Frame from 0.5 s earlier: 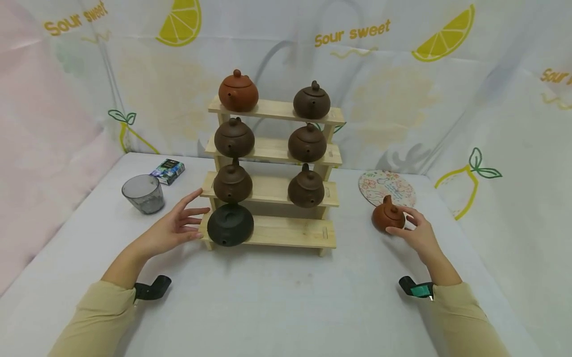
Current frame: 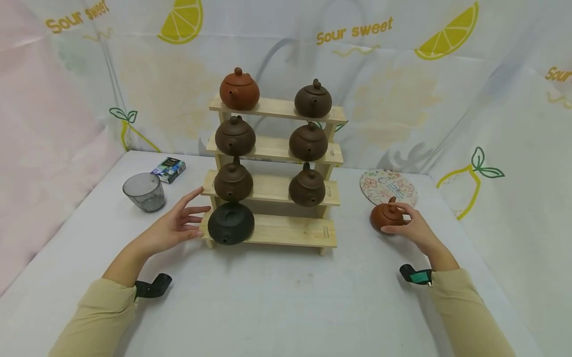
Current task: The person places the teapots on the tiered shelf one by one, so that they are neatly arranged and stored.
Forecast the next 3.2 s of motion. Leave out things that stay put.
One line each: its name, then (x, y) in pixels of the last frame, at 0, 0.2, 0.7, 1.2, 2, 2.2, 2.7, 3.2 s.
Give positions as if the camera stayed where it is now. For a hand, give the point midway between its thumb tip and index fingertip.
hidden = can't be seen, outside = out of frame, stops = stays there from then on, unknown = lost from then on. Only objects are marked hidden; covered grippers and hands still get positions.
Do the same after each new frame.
small reddish-brown clay teapot: (387, 218) (385, 218) (379, 220) (366, 223) (341, 239) (332, 240) (308, 238) hidden
right hand: (382, 216) (381, 218) (374, 221) (362, 223) (337, 243) (327, 244) (303, 241) unknown

